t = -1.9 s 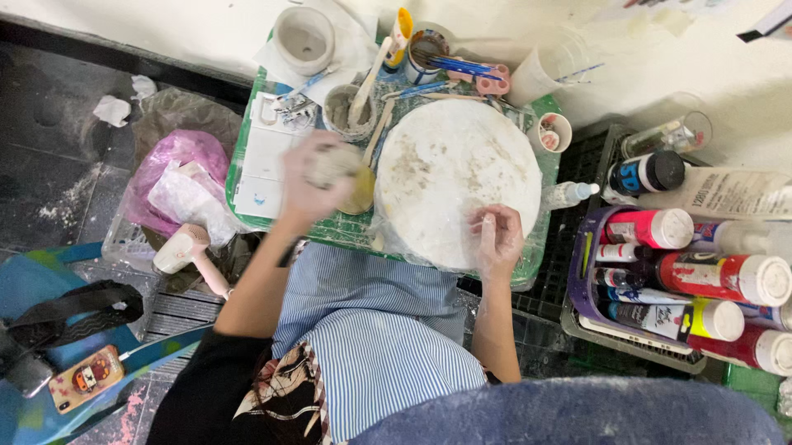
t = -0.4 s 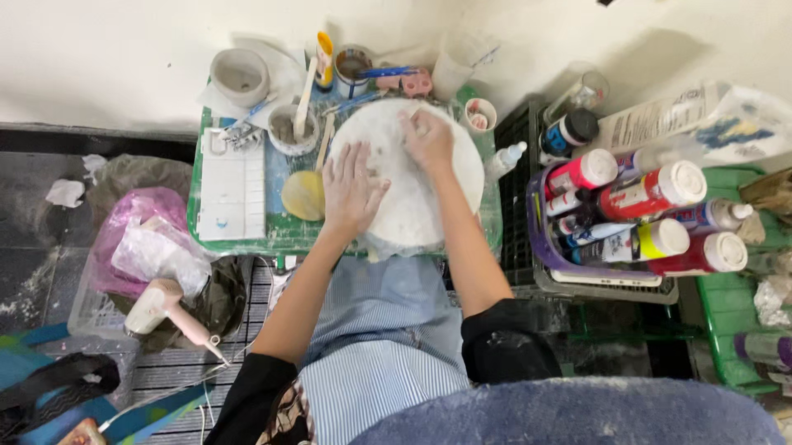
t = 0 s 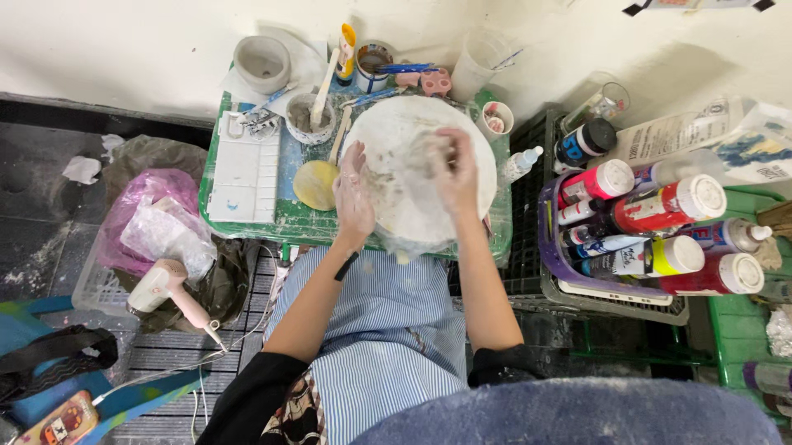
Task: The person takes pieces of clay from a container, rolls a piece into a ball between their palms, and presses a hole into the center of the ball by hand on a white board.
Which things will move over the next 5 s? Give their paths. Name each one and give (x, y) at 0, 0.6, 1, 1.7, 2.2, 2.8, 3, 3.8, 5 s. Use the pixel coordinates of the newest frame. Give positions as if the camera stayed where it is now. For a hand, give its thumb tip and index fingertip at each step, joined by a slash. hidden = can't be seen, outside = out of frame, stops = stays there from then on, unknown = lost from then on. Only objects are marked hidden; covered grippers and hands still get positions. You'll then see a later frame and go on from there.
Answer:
grey clay ball: (441, 153) (416, 181) (408, 173) (393, 180) (397, 182) (415, 157) stops
left hand: (356, 174)/(356, 142) (426, 177)/(420, 166) (400, 175)/(391, 130) (378, 167)/(382, 134) (375, 196)/(377, 169) (247, 120)/(236, 103) (221, 106)/(203, 91) (204, 79)/(194, 83) (405, 161)/(408, 134)
right hand: (429, 149)/(438, 134) (442, 169)/(443, 153) (395, 185)/(411, 158) (396, 188)/(388, 164) (386, 179)/(393, 161) (401, 155)/(404, 146) (405, 154)/(408, 143) (406, 156)/(410, 142) (408, 149)/(411, 144)

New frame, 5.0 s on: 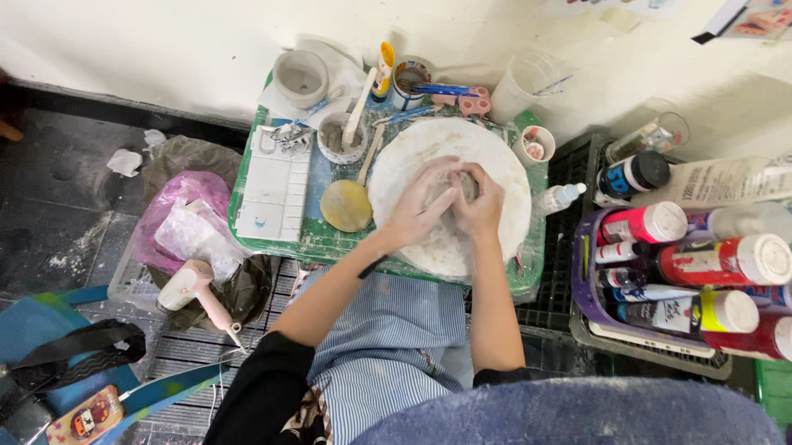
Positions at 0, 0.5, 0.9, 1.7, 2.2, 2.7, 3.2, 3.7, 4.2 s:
grey clay ball: (463, 188) (474, 194) (477, 202) (486, 198) (467, 208) (476, 200) (478, 189) (481, 181) (475, 175)
left hand: (449, 192)/(456, 165) (464, 194)/(471, 172) (456, 195)/(475, 181) (466, 188)/(485, 168) (446, 179)/(465, 162) (437, 159)/(460, 151) (437, 171)/(466, 163) (442, 171)/(465, 165) (440, 170)/(463, 157)
right hand: (453, 178)/(457, 172) (461, 178)/(461, 186) (462, 189)/(468, 193) (497, 182)/(492, 191) (459, 197)/(471, 188) (499, 191)/(501, 181) (461, 190)/(493, 173) (467, 177)/(487, 168) (457, 178)/(479, 149)

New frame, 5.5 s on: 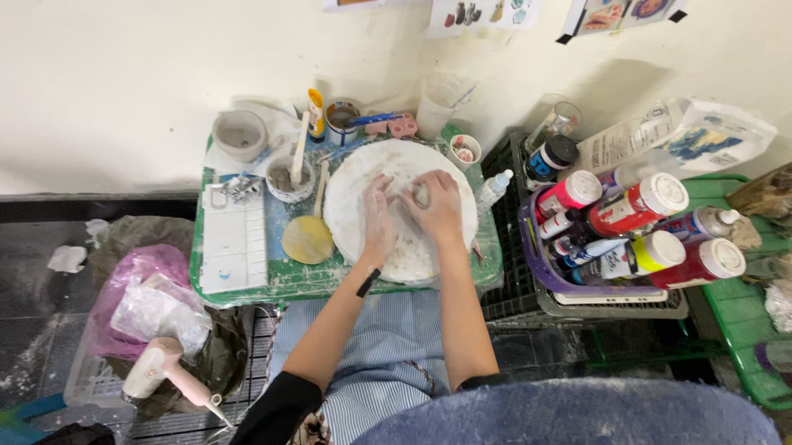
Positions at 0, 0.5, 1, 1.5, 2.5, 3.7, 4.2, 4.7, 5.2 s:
grey clay ball: (420, 197) (399, 211) (413, 238) (412, 246) (438, 213) (462, 222) (454, 249) (371, 224) (359, 232)
rough grey clay piece: hidden hidden hidden hidden (407, 225) (374, 168) (391, 177) stops
left hand: (377, 193)/(387, 176) (385, 196)/(392, 192) (398, 214)/(400, 230) (391, 211)/(402, 231) (424, 237)/(401, 222) (382, 185)/(364, 164) (402, 219)/(398, 201) (351, 202)/(377, 203) (331, 203)/(351, 224)
right hand: (404, 193)/(417, 184) (417, 211)/(410, 191) (433, 224)/(423, 236) (438, 213)/(420, 232) (438, 221)/(444, 184) (488, 216)/(473, 194) (487, 222)/(460, 250) (396, 247)/(409, 208) (390, 246)/(396, 217)

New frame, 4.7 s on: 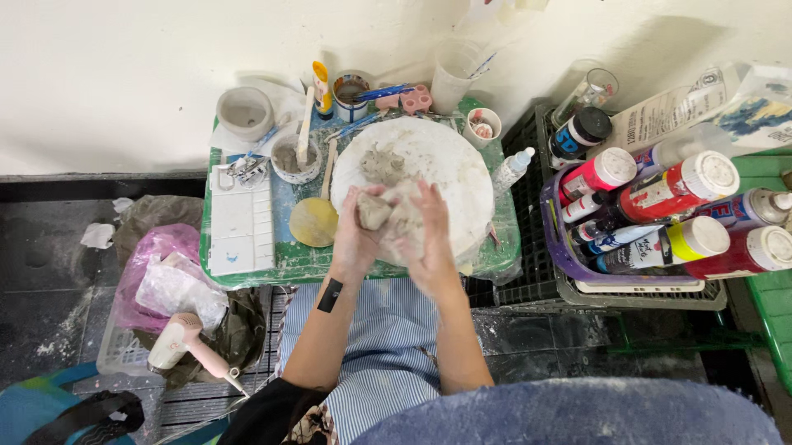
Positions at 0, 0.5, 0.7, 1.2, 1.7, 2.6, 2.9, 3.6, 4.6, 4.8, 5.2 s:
grey clay ball: (372, 210) (359, 219) (386, 204) (432, 226) (379, 221) (445, 221) (409, 206) (434, 222) (388, 237) (408, 207) (448, 231)
left hand: (350, 188)/(378, 187) (329, 189)/(350, 210) (350, 201)/(368, 173) (394, 210)/(408, 190) (357, 197)/(383, 203) (418, 223)/(419, 191) (387, 190)/(409, 180) (422, 231)/(441, 205) (373, 206)/(394, 237) (396, 217)/(410, 204) (419, 222)/(422, 195)
right hand: (396, 237)/(410, 194) (391, 236)/(396, 204) (388, 231)/(398, 194) (442, 200)/(431, 211) (425, 236)/(416, 197) (477, 198)/(450, 216) (424, 218)/(411, 203) (465, 208)/(435, 197) (441, 207)/(420, 194) (441, 208)/(425, 183) (474, 198)/(454, 215)

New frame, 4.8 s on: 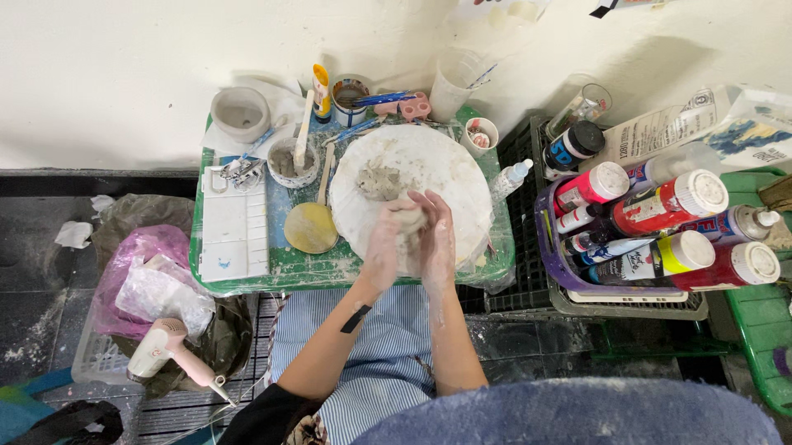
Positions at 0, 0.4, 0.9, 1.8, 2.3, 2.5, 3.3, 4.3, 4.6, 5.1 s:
grey clay ball: (410, 216) (446, 242) (433, 237) (427, 240) (431, 229) (420, 205) (412, 208) (407, 214) stops
left hand: (397, 226)/(410, 214) (421, 232)/(424, 206) (401, 215)/(407, 200) (404, 219)/(410, 205) (405, 218)/(412, 205) (410, 222)/(403, 194) (403, 215)/(402, 198) (407, 218)/(404, 198) (399, 215)/(391, 189) (397, 210)/(400, 197)
right hand: (443, 219)/(427, 193) (473, 209)/(453, 226) (456, 212)/(439, 225) (448, 215)/(432, 228) (464, 212)/(447, 216) (446, 202)/(443, 185) (410, 213)/(412, 196) (421, 207)/(412, 198) (408, 214)/(411, 193) (415, 210)/(411, 195)

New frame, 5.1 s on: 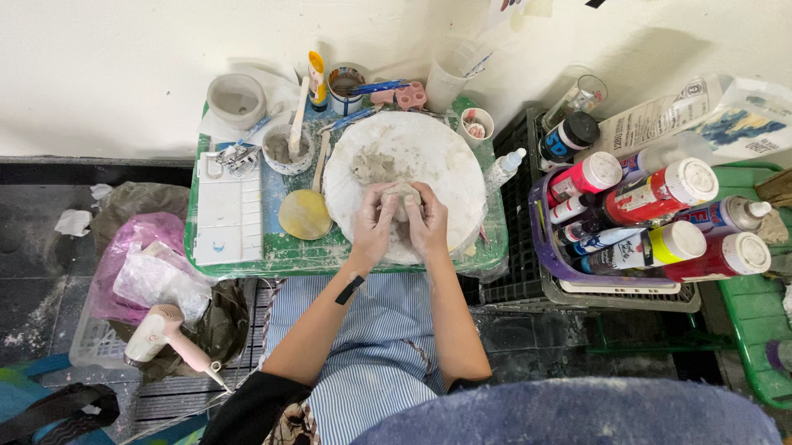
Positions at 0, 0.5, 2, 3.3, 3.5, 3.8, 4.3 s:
grey clay ball: (401, 199) (410, 198) (444, 196) (439, 243) (432, 243) (433, 247) (409, 196)
left hand: (393, 196)/(396, 184) (378, 192)/(403, 182) (388, 193)/(407, 184) (437, 244)/(433, 212) (450, 254)/(432, 198) (432, 252)/(430, 203) (265, 172)/(250, 158)
right hand: (410, 197)/(407, 182) (397, 204)/(418, 178) (466, 192)/(462, 181) (453, 235)/(443, 201) (452, 235)/(423, 216) (448, 226)/(428, 230) (396, 201)/(401, 178)

